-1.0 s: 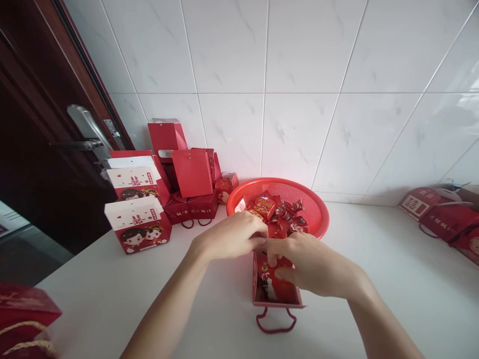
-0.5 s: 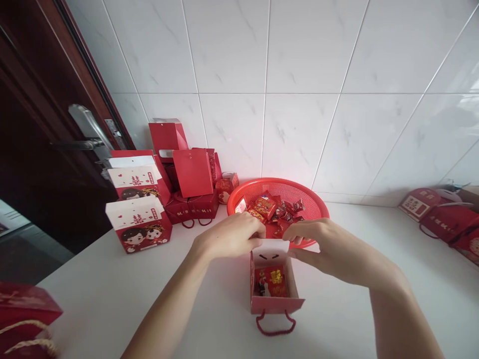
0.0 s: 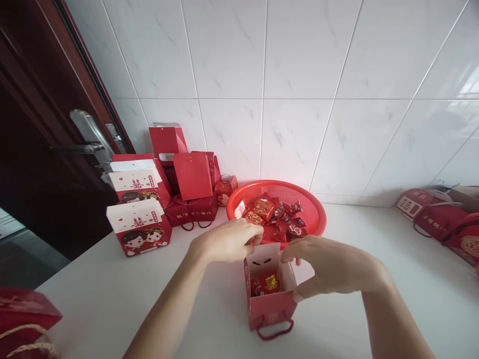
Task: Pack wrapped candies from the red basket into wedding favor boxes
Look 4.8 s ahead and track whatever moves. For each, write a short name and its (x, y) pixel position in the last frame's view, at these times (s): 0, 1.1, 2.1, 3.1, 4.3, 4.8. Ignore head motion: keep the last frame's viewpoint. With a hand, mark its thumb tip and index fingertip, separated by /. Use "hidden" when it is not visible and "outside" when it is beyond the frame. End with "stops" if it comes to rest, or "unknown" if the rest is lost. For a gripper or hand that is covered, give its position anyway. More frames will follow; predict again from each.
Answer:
red favor box with cord handles: (270, 289) (276, 301) (278, 321) (279, 335) (289, 322) (292, 320)
left hand: (247, 248)/(253, 253) (266, 283)/(263, 267) (280, 331)/(270, 300) (270, 299)/(276, 286) (278, 319)/(286, 285) (264, 307)/(272, 279)
right hand: (293, 297)/(280, 268) (295, 285)/(286, 255) (295, 293)/(281, 264) (289, 315)/(270, 300) (306, 310)/(296, 293) (301, 308)/(296, 301)

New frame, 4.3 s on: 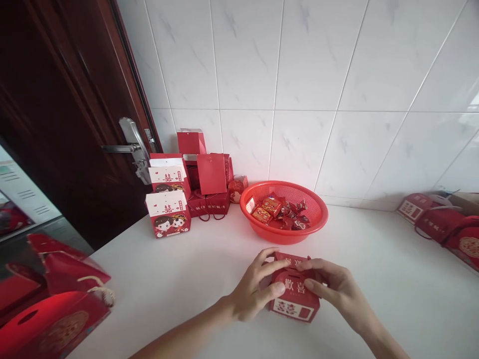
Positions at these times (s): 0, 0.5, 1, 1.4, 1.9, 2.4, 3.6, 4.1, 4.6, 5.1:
red favor box with cord handles: (293, 289) (295, 291) (296, 290) (299, 296) (293, 273) (300, 276) (307, 271) (376, 250) (410, 252) (449, 254)
left hand: (284, 286)/(290, 264) (271, 280)/(278, 262) (255, 258)/(261, 246) (284, 269)/(288, 269) (291, 244)/(297, 236) (290, 253)/(295, 230) (299, 263)/(302, 238) (294, 274)/(292, 273) (290, 274)/(293, 276) (291, 279)/(296, 279)
right hand: (306, 278)/(299, 269) (303, 278)/(299, 277) (300, 276)/(298, 280) (303, 245)/(301, 255) (295, 228)/(290, 232) (292, 236)/(285, 227) (317, 241)/(308, 238) (390, 221)/(385, 221) unknown

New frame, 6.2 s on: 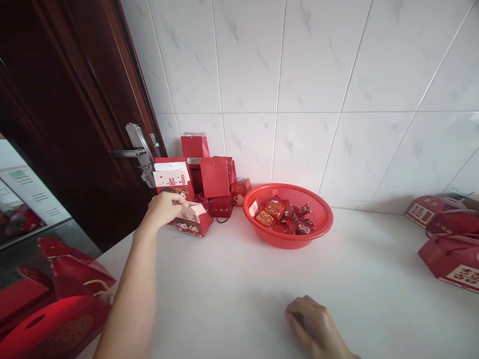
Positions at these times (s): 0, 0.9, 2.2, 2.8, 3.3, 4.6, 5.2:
red and white favor box with cartoon couple: (184, 222) (280, 299) (278, 279) stops
right hand: (289, 310)/(288, 326) (298, 322)/(284, 279) (291, 312)/(287, 265) (293, 317)/(285, 266) stops

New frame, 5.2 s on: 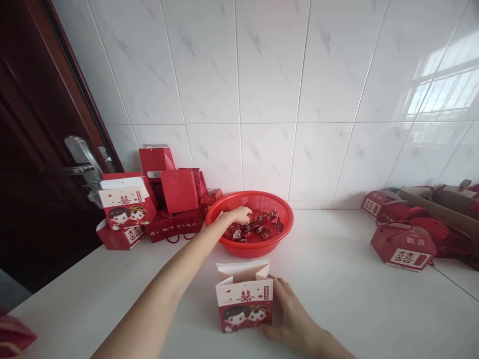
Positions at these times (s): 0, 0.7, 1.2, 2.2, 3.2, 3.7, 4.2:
handful of red wrapped candies: hidden (249, 214) (244, 211) (270, 210) stops
left hand: (245, 223)/(248, 223) (255, 217)/(249, 215) (255, 213)/(252, 211) unknown
right hand: (265, 333)/(256, 281) (265, 340)/(256, 279) (261, 220)/(265, 212) (267, 201)/(268, 205) (266, 206)/(269, 207) stops

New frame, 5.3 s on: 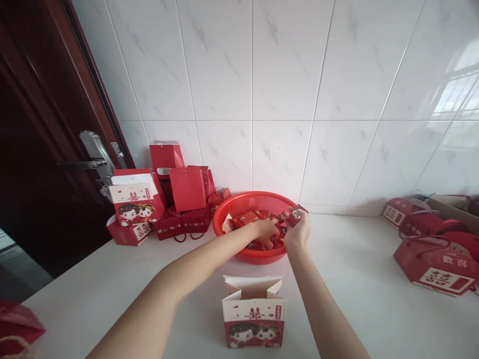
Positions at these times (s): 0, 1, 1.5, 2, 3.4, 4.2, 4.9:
handful of red wrapped candies: (293, 216) (293, 215) (293, 214) (292, 214) (282, 213) (281, 214) (278, 213)
right hand: (296, 210)/(299, 213) (298, 208)/(295, 211) (296, 208)/(295, 210) (293, 208)/(290, 209) (282, 205)/(286, 210) (281, 206)/(285, 211) (280, 205)/(281, 208)

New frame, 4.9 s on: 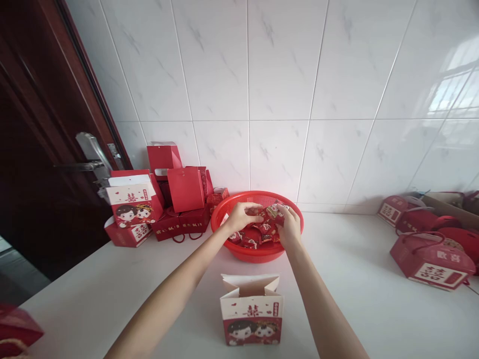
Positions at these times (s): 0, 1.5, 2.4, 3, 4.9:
left hand: (264, 220)/(264, 209) (258, 213)/(258, 197) (265, 215)/(256, 210) (267, 214)/(260, 211) unknown
right hand: (277, 204)/(278, 207) (281, 205)/(283, 207) (269, 206)/(272, 207) (266, 205)/(269, 208) (287, 201)/(288, 205)

